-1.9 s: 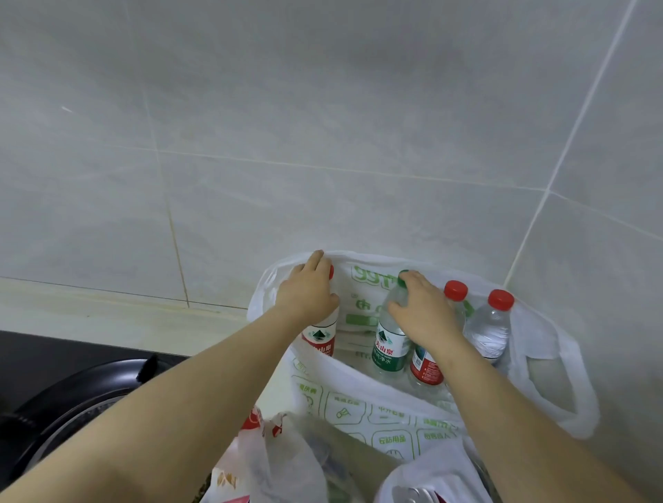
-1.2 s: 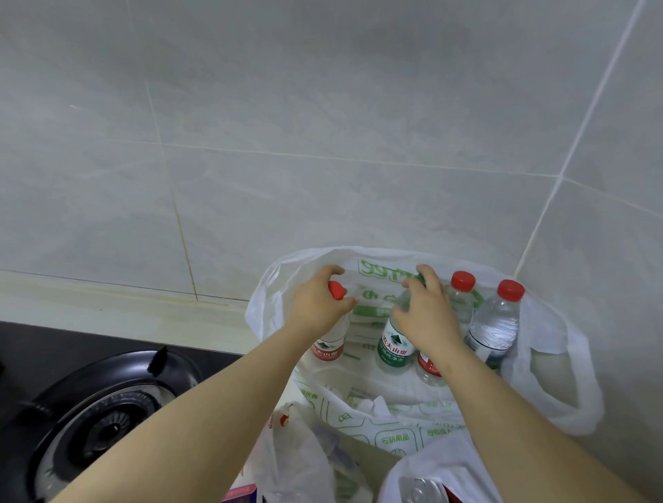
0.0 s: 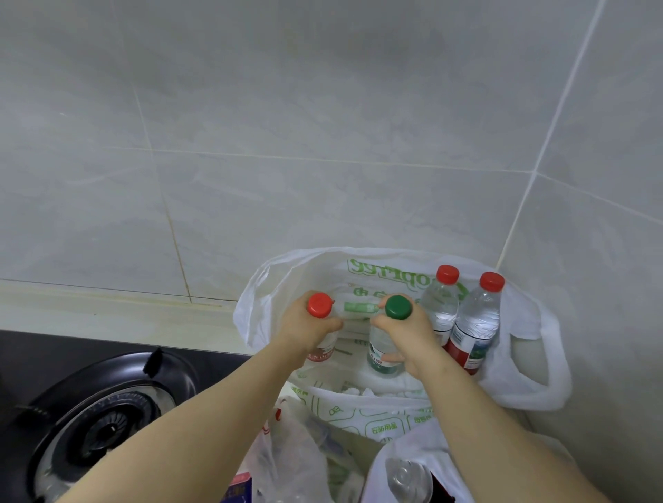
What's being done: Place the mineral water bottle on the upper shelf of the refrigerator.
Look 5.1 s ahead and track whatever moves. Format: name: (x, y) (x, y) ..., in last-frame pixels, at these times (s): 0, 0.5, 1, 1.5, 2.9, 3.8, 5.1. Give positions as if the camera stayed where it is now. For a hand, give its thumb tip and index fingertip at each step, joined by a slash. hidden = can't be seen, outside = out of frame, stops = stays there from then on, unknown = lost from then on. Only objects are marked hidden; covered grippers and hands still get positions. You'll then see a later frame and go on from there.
red-capped water bottle: (321, 327) (314, 311) (204, 365) outside hidden hidden hidden
green-capped water bottle: (387, 335) (406, 316) (374, 388) hidden hidden hidden hidden
left hand: (344, 322)/(337, 302) (335, 306)/(324, 280) (201, 433)/(153, 391) unknown
right hand: (370, 317)/(375, 302) (390, 302)/(397, 284) (341, 426)/(371, 416) unknown

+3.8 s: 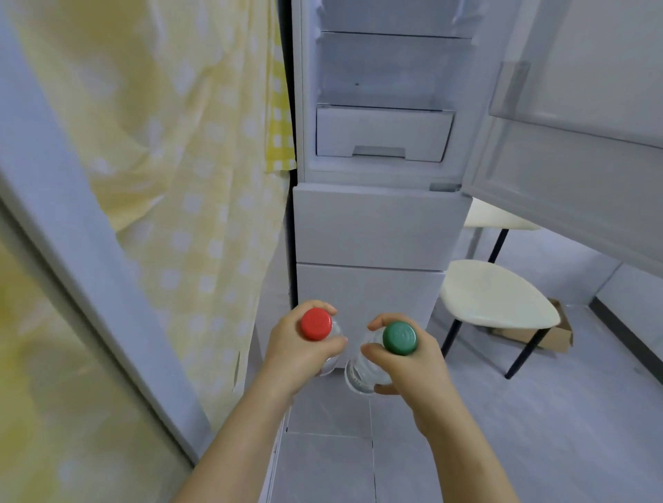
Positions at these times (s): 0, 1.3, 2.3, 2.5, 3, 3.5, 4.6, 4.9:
red-capped water bottle: (324, 337) (347, 68) outside outside outside outside outside outside
green-capped water bottle: (375, 358) (385, 69) outside outside outside outside outside outside
left hand: (342, 339)/(338, 313) (367, 62)/(362, 43) outside outside outside outside outside outside
right hand: (363, 352)/(364, 333) (379, 71)/(384, 57) outside outside outside outside outside outside

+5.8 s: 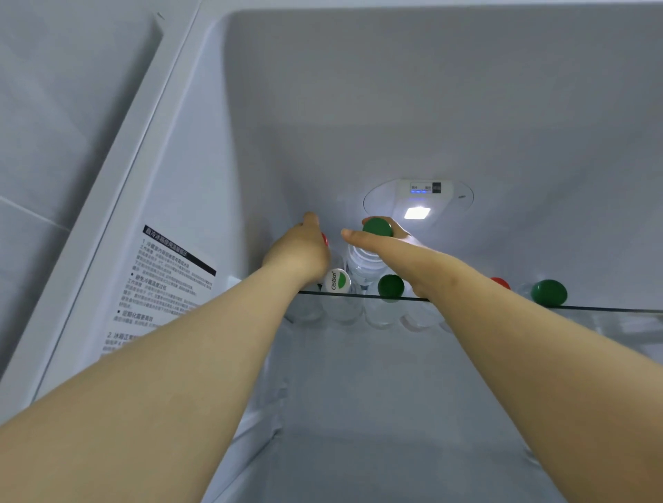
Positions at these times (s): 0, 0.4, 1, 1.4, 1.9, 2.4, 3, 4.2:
left hand: (315, 242)/(310, 222) (313, 245)/(313, 230) (307, 250)/(311, 232) (313, 244)/(305, 228) (333, 271)/(332, 256) (351, 445)/(341, 416) outside unknown
right hand: (344, 227)/(357, 225) (359, 220)/(366, 226) (376, 248)/(348, 232) (371, 233)/(363, 209) (389, 284)/(390, 269) (404, 453)/(401, 414) outside unknown

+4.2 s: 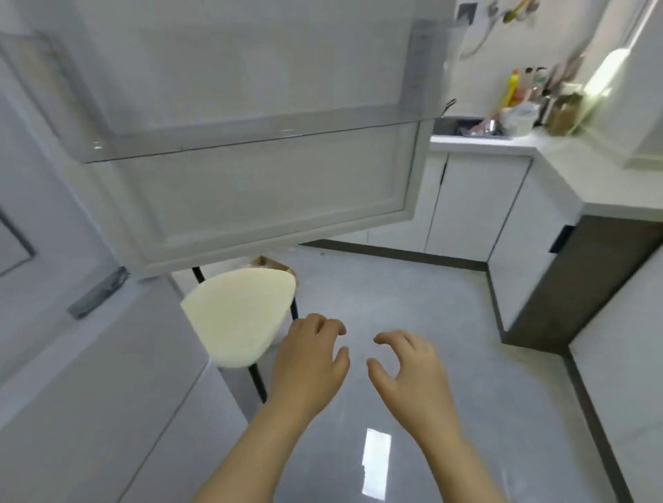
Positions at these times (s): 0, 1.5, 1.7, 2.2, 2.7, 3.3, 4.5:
left hand: (350, 331)/(348, 310) outside outside unknown
right hand: (368, 353)/(369, 331) outside outside unknown

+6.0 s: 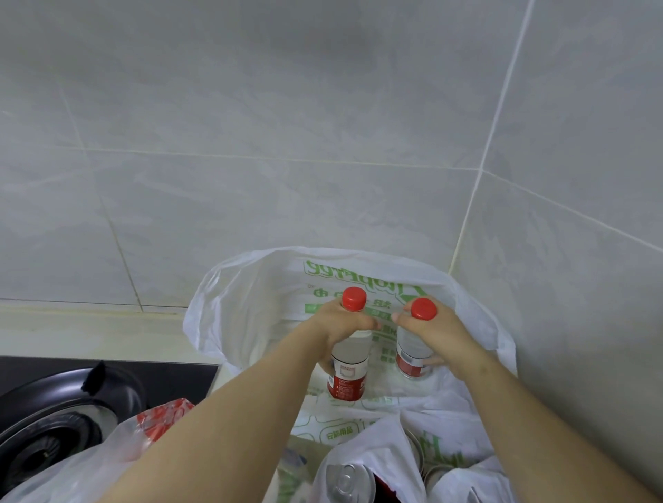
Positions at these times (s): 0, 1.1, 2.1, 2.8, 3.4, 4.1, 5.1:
red-capped water bottle: (350, 347) (317, 360) (102, 457) hidden hidden hidden hidden
red-capped water bottle: (416, 339) (416, 357) (353, 466) hidden hidden hidden hidden
left hand: (383, 325)/(367, 317) (336, 338)/(327, 331) (141, 449)/(65, 404) unknown
right hand: (390, 312)/(396, 304) (387, 334)/(400, 324) (326, 474)/outside unknown

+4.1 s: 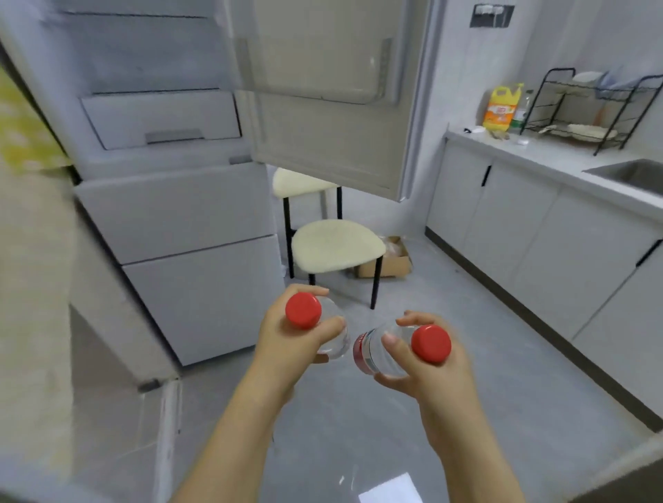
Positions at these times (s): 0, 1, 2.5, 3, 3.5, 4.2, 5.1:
red-capped water bottle: (319, 324) (66, 195) hidden hidden hidden outside outside
red-capped water bottle: (394, 349) (116, 192) hidden hidden hidden outside outside
left hand: (346, 324)/(337, 297) (85, 187)/(68, 171) unknown
right hand: (379, 337)/(394, 327) (112, 186)/(117, 175) unknown

